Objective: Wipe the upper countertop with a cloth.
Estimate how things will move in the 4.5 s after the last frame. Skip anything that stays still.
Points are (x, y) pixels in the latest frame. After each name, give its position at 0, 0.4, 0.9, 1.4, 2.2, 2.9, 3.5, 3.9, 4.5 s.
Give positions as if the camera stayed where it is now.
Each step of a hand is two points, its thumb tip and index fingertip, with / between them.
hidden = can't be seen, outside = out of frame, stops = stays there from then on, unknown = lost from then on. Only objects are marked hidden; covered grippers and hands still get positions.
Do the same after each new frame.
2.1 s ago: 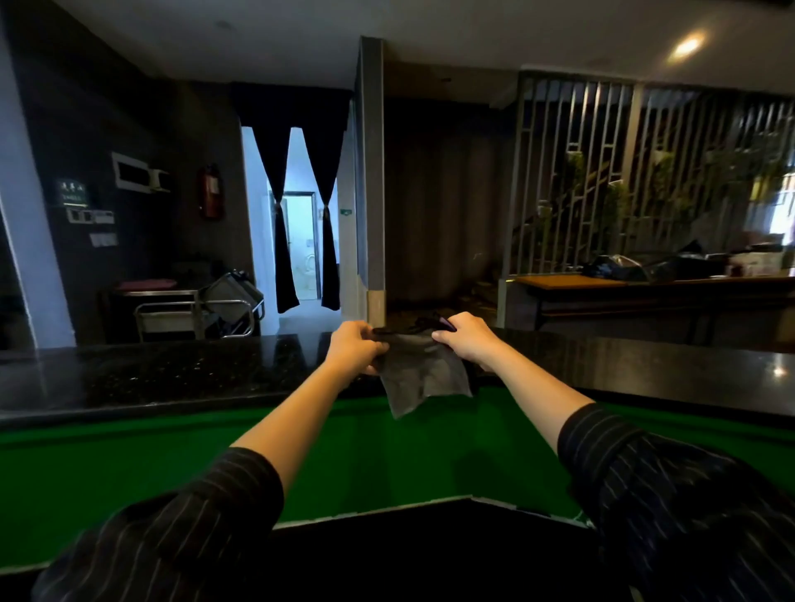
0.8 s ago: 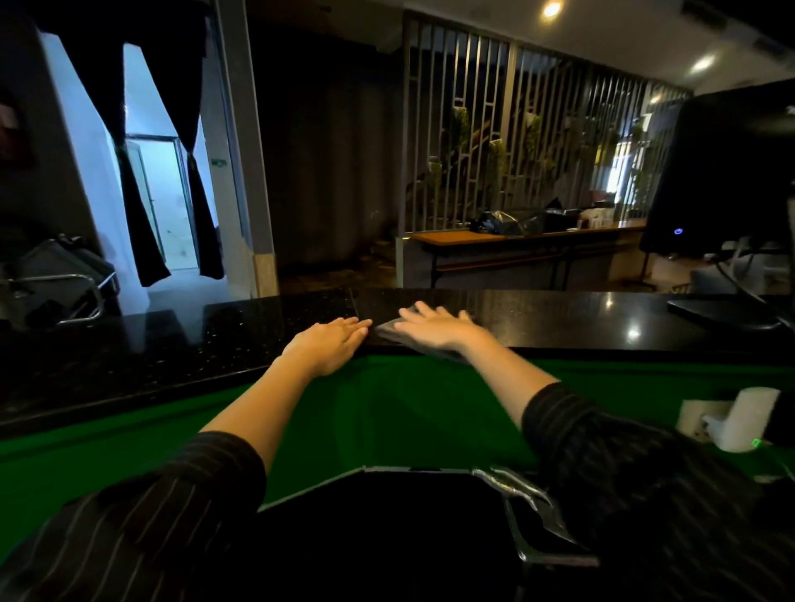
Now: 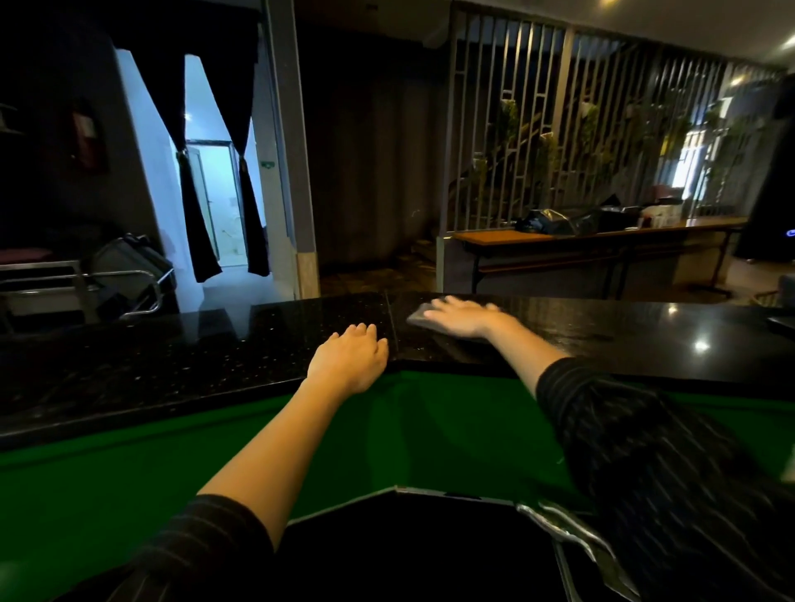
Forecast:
gray cloth: (445, 319) (423, 301) (413, 306) (388, 332) (383, 303) (377, 315) (201, 364) (72, 389) (169, 353)
left hand: (385, 339)/(375, 331) (385, 339)/(374, 321) (364, 324)/(354, 299) (271, 346)/(271, 333) (267, 350)/(271, 331) (245, 334)/(248, 322) outside outside outside
right hand: (424, 312)/(434, 301) (398, 291)/(424, 287) (396, 299)/(407, 292) (365, 323)/(372, 311) (361, 292)/(381, 290) (355, 306)/(367, 299) (135, 360)/(199, 339) outside/(66, 360) (89, 352)/(166, 330)

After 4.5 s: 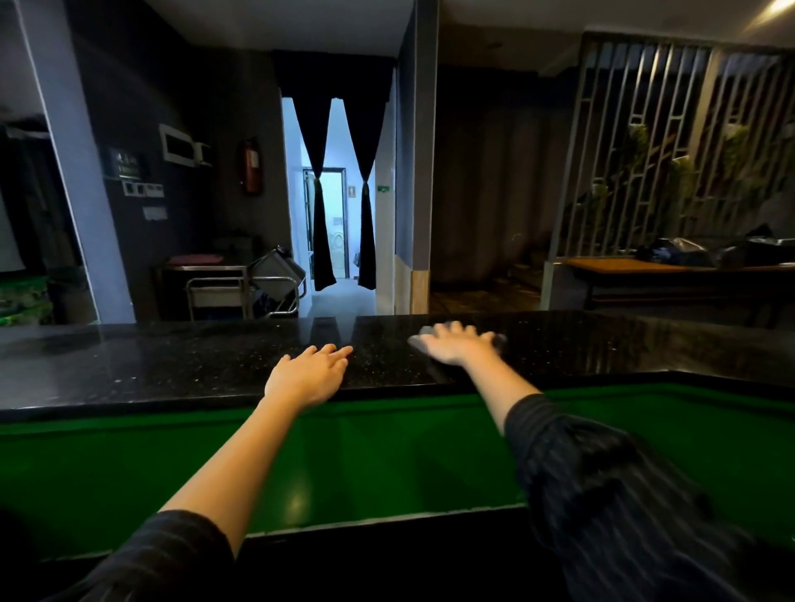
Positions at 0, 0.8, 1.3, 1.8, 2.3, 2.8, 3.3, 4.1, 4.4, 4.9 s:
gray cloth: (455, 344) (450, 325) (447, 324) (365, 325) (400, 338) (403, 364) (169, 372) (188, 346) (260, 346) (333, 325)
left hand: (343, 356)/(348, 339) (338, 358)/(331, 340) (335, 362)/(329, 343) (338, 359)/(331, 341) (331, 355)/(327, 352) (104, 375)/(119, 358) (89, 376)/(115, 354) (93, 371)/(117, 349) (91, 371)/(116, 352) (100, 371)/(124, 349)
right hand: (412, 336)/(440, 326) (415, 321)/(440, 313) (419, 324)/(430, 312) (327, 325)/(346, 317) (377, 331)/(380, 324) (358, 353)/(400, 346) (113, 366)/(157, 350) (134, 346)/(180, 330) (222, 340)/(251, 328) (294, 318)/(329, 314)

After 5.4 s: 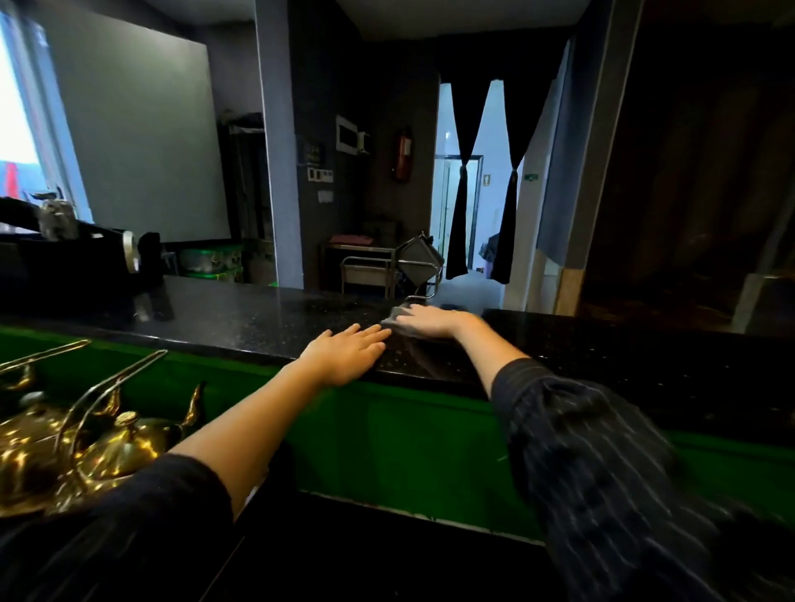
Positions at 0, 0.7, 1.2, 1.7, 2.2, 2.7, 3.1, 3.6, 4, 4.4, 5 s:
gray cloth: (420, 323) (531, 353) (313, 334) (474, 332) (293, 312) (390, 306) (214, 299) (254, 292) (150, 302) (169, 300) (180, 288)
left hand: (379, 342)/(387, 325) (380, 340)/(385, 335) (242, 329)/(252, 318) (225, 335)/(250, 320) (221, 334)/(249, 320) (191, 324)/(217, 311) (183, 332)/(215, 316) (193, 328)/(218, 313) (185, 335)/(215, 322) (161, 291)/(181, 286) (181, 289)/(184, 282)
right hand: (389, 314)/(400, 312) (475, 336)/(524, 332) (277, 325)/(301, 312) (427, 317)/(470, 317) (264, 305)/(286, 295) (348, 299)/(398, 299) (187, 298)/(207, 290) (226, 291)/(265, 287) (120, 302)/(137, 291) (209, 278)/(217, 275) (180, 330)/(193, 313)

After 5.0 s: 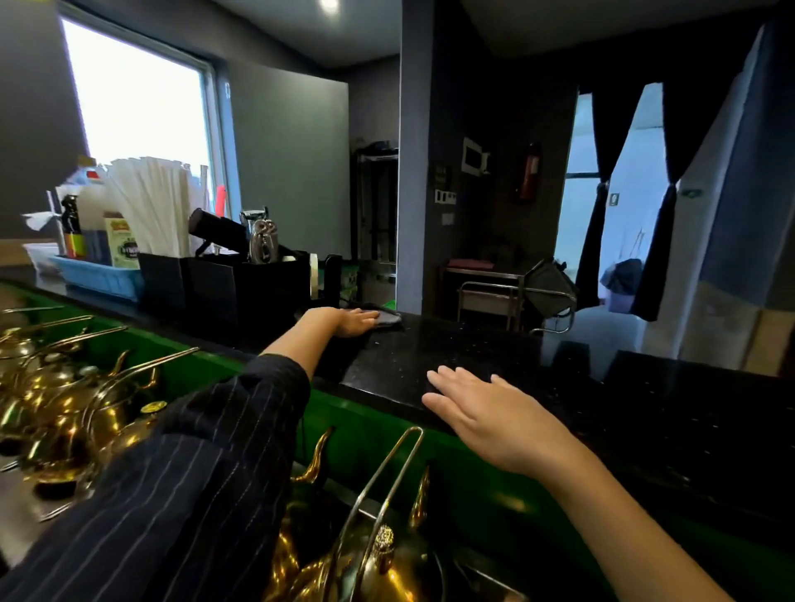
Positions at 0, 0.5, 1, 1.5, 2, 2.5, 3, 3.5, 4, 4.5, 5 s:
gray cloth: (370, 319) (382, 313) (361, 331) (361, 331) (439, 366) (464, 360) (715, 444) outside (778, 481) outside outside
left hand: (375, 322)/(371, 312) (400, 314)/(384, 309) (375, 326)/(379, 316) (372, 327)/(376, 314) (461, 374)/(458, 355) (506, 362)/(483, 344) outside/(751, 411) outside outside outside outside
right hand: (429, 393)/(425, 364) (427, 392)/(422, 361) (427, 394)/(424, 363) (428, 392)/(422, 362) (580, 332)/(557, 332) outside outside outside outside outside outside

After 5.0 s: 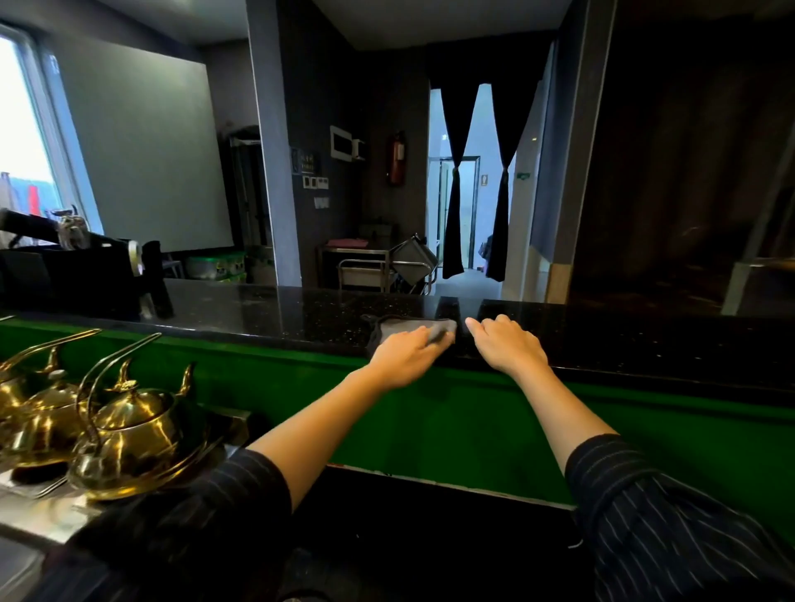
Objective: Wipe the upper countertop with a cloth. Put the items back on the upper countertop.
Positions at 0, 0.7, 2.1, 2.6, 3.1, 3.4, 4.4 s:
gray cloth: (412, 334) (484, 342) (545, 338) (563, 365) (329, 491) (140, 550) (90, 578)
left hand: (450, 335)/(441, 333) (530, 355)/(526, 336) (598, 351)/(590, 332) (577, 377)/(586, 384) (338, 430)/(338, 460) (143, 482)/(137, 508) outside
right hand: (471, 317)/(480, 332) (564, 298)/(566, 316) (643, 339)/(625, 328) (620, 395)/(584, 336) (384, 487)/(385, 482) (194, 525)/(195, 518) outside

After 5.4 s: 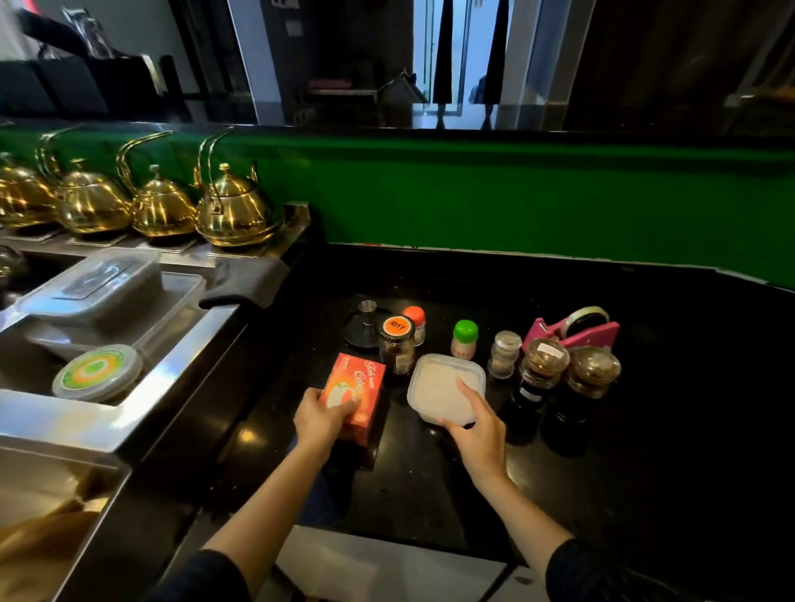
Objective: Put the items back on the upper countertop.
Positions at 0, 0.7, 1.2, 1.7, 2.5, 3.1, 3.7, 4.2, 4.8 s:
red tea box: (353, 395) (378, 410) (364, 385) (327, 322) (217, 131) (198, 100) (204, 102) (196, 96) (181, 89)
clear lidded plastic container with white contents: (446, 390) (447, 410) (447, 376) (420, 309) (272, 100) (243, 87) (237, 94) (230, 91) (221, 88)
left hand: (358, 398)/(329, 395) (382, 416)/(365, 416) (372, 407)/(358, 385) (340, 341)/(324, 321) (194, 102)/(203, 125) (192, 78)/(184, 93) (191, 88)/(152, 73) (200, 99)/(152, 81) (193, 106)/(135, 82)
right hand: (444, 421)/(461, 380) (443, 431)/(460, 408) (440, 418)/(466, 365) (408, 371)/(457, 260) (268, 132)/(310, 72) (234, 97)/(271, 58) (232, 108)/(266, 86) (221, 103)/(251, 92) (238, 116)/(248, 108)

